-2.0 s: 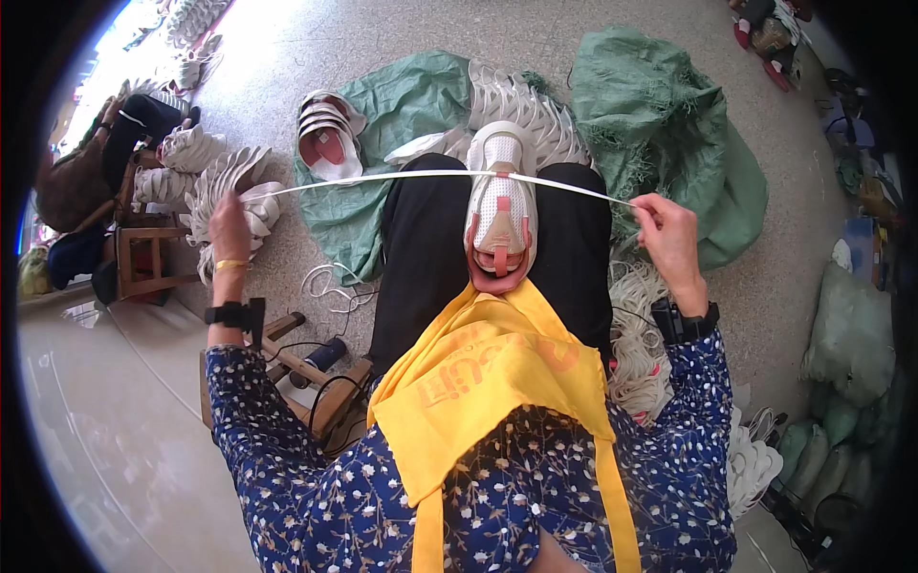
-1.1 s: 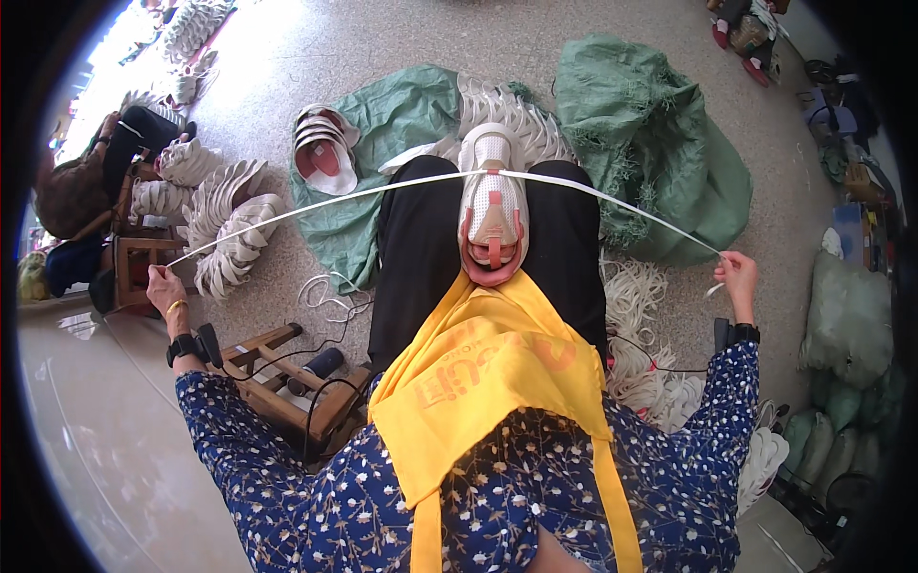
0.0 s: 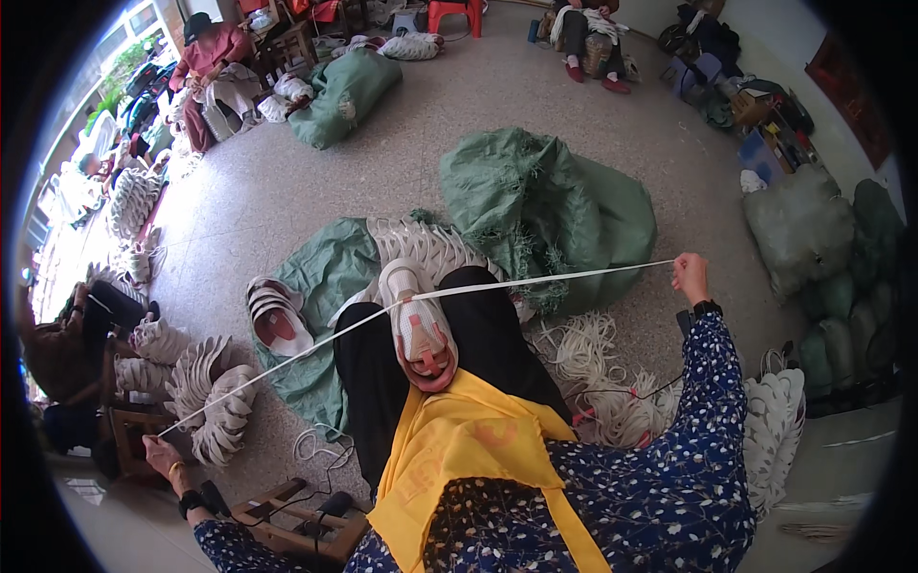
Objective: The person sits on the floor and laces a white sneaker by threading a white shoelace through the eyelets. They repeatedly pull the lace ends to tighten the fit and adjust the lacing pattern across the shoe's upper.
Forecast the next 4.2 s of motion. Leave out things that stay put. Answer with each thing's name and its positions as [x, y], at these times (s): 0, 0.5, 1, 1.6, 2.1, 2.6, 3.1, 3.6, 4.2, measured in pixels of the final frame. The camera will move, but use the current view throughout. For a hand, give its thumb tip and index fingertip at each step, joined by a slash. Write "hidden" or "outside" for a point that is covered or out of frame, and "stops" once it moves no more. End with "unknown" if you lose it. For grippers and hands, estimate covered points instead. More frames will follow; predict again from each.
left hand: [153, 435]/[153, 435] [127, 373]/[127, 376] [394, 366]/[386, 368] [390, 309]/[385, 310] [389, 305]/[383, 305] [389, 303]/[384, 305] [388, 303]/[385, 301] [394, 302]/[387, 300] [406, 303]/[390, 304]
right hand: [677, 261]/[674, 268] [664, 218]/[664, 231] [476, 322]/[473, 323] [434, 284]/[428, 282] [429, 292]/[429, 288] [429, 293]/[430, 289] [428, 292]/[427, 287] [425, 294]/[429, 286] [433, 304]/[431, 291]

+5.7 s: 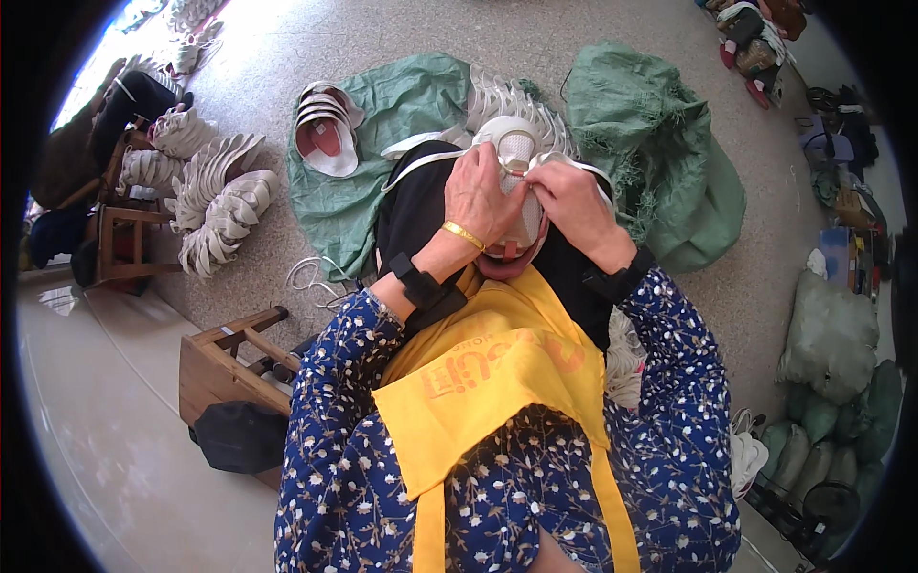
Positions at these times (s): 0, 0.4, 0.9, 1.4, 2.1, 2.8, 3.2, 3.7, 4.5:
white shoelace: [516, 169] [514, 168] [506, 166] [537, 161] [530, 159] [537, 176] [579, 164] [586, 149] [538, 162]
white and pink sneaker: [514, 201] [511, 201] [502, 200] [507, 204] [506, 203] [518, 205] [531, 215] [531, 215] [518, 204]
left hand: [520, 183]/[493, 158] [495, 189]/[491, 165] [487, 179]/[481, 160] [491, 183]/[489, 165] [492, 172]/[489, 167] [524, 183]/[521, 168] [559, 158]/[557, 164] [576, 151]/[574, 157] [518, 176]/[513, 143]
right hand: [538, 185]/[533, 179] [534, 184]/[535, 179] [506, 195]/[512, 190] [506, 180]/[512, 179] [506, 175]/[511, 174] [614, 222]/[621, 232] [626, 143]/[621, 134] [598, 117]/[586, 122] [594, 120]/[588, 131]

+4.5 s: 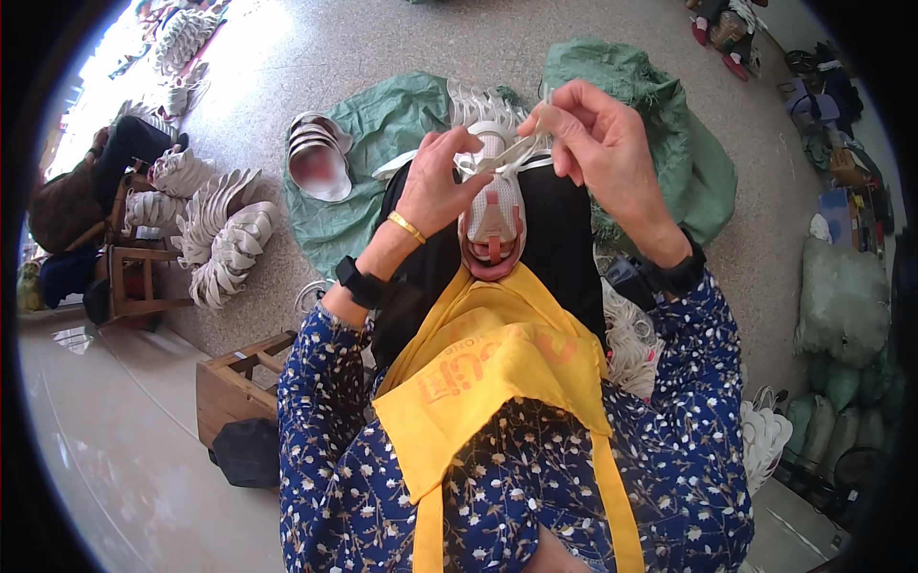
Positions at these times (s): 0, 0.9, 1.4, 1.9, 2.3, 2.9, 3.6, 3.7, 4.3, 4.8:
white shoelace: [502, 160] [505, 140] [507, 131] [530, 178] [490, 178] [492, 174] [494, 177] [494, 178] [490, 180] [489, 185]
left hand: [490, 178]/[481, 148] [511, 179]/[499, 149] [474, 184]/[466, 168] [466, 215]/[443, 202] [329, 263]/[316, 268] [466, 176]/[458, 168] [470, 168]/[469, 161] [470, 167]/[468, 160] [470, 175]/[464, 170] [472, 181]/[465, 178]

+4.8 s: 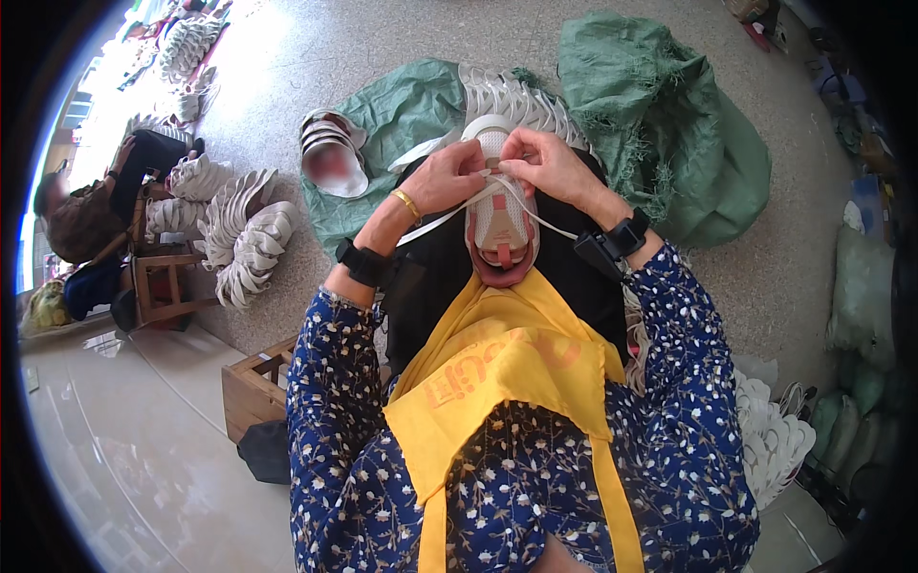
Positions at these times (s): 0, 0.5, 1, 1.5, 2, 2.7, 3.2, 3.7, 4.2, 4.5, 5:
left hand: [478, 176]/[472, 173] [481, 170]/[471, 172] [481, 182]/[471, 165] [477, 176]/[472, 161] [489, 192]/[471, 186] [456, 206]/[445, 201] [457, 207]/[447, 201] [460, 204]/[452, 200] [445, 196]/[440, 192] [451, 200]/[445, 199] [465, 179]/[461, 176]
right hand: [506, 168]/[507, 163] [511, 160]/[508, 158] [514, 169]/[520, 166] [535, 202]/[542, 203] [528, 201]/[539, 200] [516, 198]/[521, 185] [501, 190]/[499, 184] [512, 202]/[501, 192] [544, 201]/[533, 191] [544, 194]/[540, 188] [519, 173]/[513, 167]

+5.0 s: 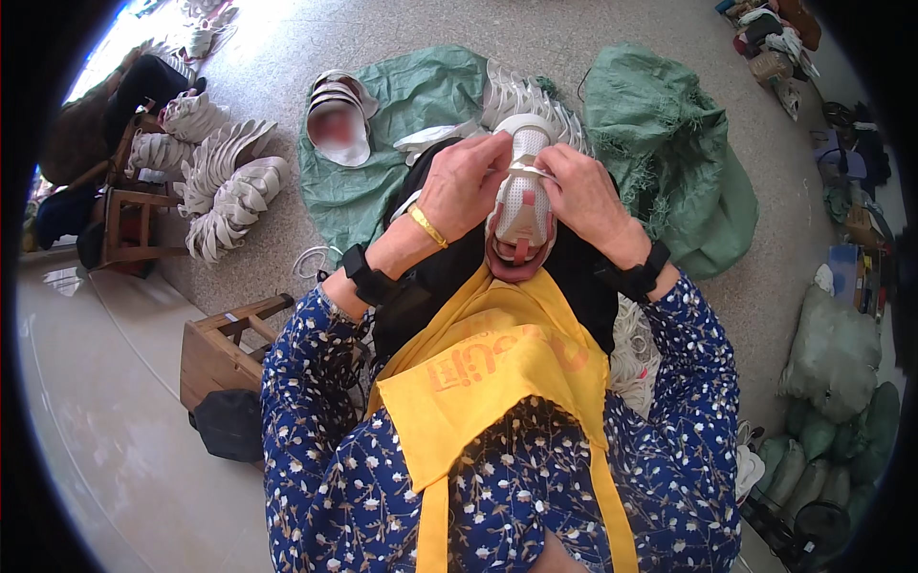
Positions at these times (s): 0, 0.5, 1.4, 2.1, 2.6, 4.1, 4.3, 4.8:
left hand: [501, 167]/[499, 162] [481, 185]/[481, 181] [386, 178]/[381, 176] [216, 217]/[212, 219] [225, 186]/[222, 185] [474, 178]/[466, 181] [481, 166]/[470, 168] [485, 169]/[474, 167]
right hand: [548, 174]/[544, 166] [555, 183]/[556, 172] [678, 248]/[675, 238] [724, 298]/[722, 289] [705, 290]/[702, 296] [554, 179]/[551, 171] stops

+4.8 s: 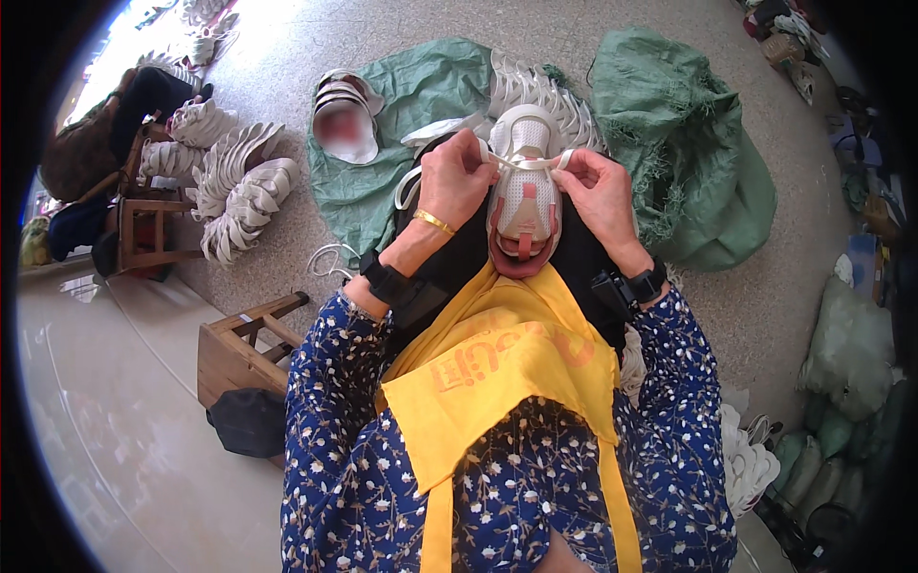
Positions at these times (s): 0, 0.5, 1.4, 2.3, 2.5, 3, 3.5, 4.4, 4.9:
white shoelace: [526, 163] [528, 163] [531, 164] [538, 163] [532, 164] [529, 162] [518, 153] [469, 139] [464, 142]
left hand: [487, 163]/[476, 162] [500, 162]/[489, 156] [516, 177]/[496, 161] [542, 181]/[506, 150] [540, 187]/[506, 153] [520, 189]/[506, 160] [513, 175]/[503, 155] stops
right hand: [556, 172]/[556, 165] [556, 171]/[557, 165] [562, 179]/[565, 171] [564, 185]/[558, 176] [561, 187]/[553, 173] [560, 180]/[556, 171] [525, 168]/[526, 164] [514, 168]/[516, 164] [514, 166]/[519, 164]

